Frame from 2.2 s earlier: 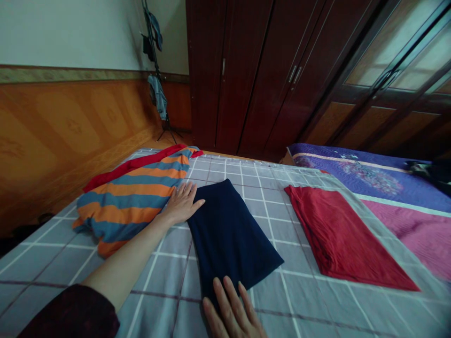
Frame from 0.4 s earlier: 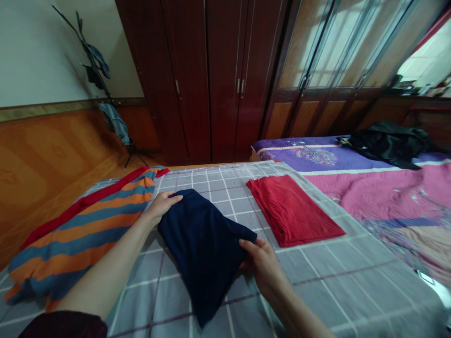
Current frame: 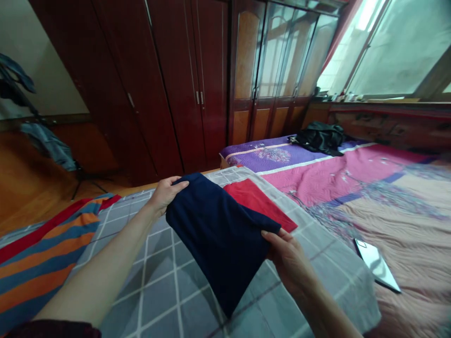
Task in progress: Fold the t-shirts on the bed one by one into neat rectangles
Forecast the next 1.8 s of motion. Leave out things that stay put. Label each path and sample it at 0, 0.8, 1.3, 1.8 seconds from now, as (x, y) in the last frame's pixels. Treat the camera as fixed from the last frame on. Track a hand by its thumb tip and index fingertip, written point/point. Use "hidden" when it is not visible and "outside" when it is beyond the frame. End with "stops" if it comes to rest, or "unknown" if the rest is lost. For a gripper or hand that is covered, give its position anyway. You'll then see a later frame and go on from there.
folded navy t-shirt: (220, 235) (258, 213) stops
left hand: (191, 184)/(188, 182) (227, 185)/(227, 185) (225, 182)/(225, 176) (248, 207)/(246, 194)
right hand: (259, 231)/(256, 228) (286, 218)/(283, 219) (280, 217)/(283, 218) (286, 207)/(284, 198)

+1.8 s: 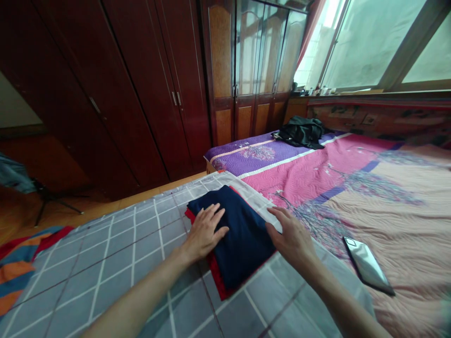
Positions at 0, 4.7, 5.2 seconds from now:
folded navy t-shirt: (238, 233) (19, 282) (19, 282)
orange and blue striped t-shirt: (16, 272) outside outside
left hand: (226, 224)/(224, 208) outside outside
right hand: (268, 222)/(265, 209) (171, 247)/(174, 232) outside

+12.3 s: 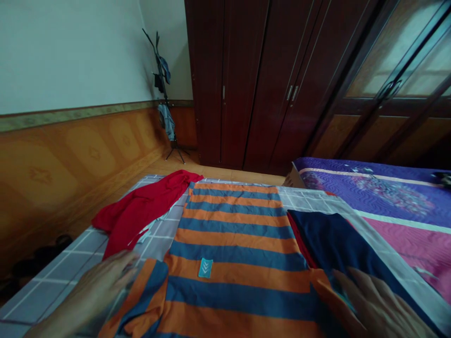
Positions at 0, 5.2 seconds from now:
left hand: (146, 261)/(151, 255) (250, 201)/(242, 189)
right hand: (325, 294)/(311, 271) (206, 275)/(211, 275)

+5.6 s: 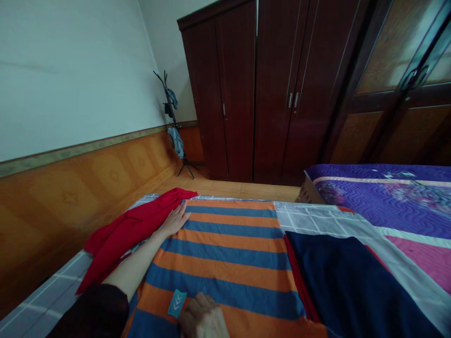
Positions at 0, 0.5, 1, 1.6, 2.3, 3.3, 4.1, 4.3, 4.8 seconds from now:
orange and blue striped t-shirt: (222, 265) (222, 265) (222, 265) (222, 276) (223, 292) (232, 294) (235, 289) (236, 288) (242, 287)
left hand: (190, 212)/(187, 203) (174, 238)/(176, 224) (130, 291)/(124, 295) unknown
right hand: (174, 319)/(185, 322) (187, 332)/(178, 332) (181, 327)/(171, 334) outside/(154, 333) outside outside outside outside outside

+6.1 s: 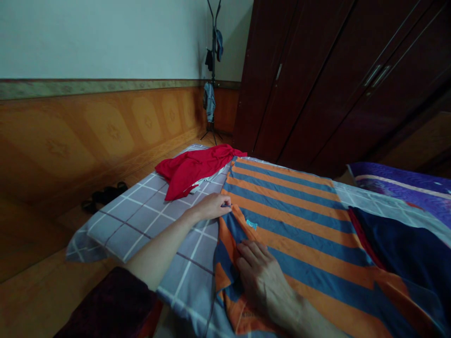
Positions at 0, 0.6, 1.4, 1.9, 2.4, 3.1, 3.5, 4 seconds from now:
orange and blue striped t-shirt: (292, 240) (292, 242) (294, 251) (294, 249) (295, 246) (291, 246) (291, 246) (267, 229)
left hand: (230, 209)/(228, 210) (235, 209)/(236, 210) (237, 216)/(242, 215) (238, 218)/(244, 211) (231, 219)/(228, 217) (242, 214)/(246, 207) (249, 233)/(258, 212) outside/(352, 317)
right hand: (242, 265)/(238, 269) (248, 255)/(245, 262) (246, 258)/(244, 257) (247, 259)/(246, 255) (253, 244)/(250, 221) (225, 315)/(221, 267) (233, 328)/(233, 276) outside

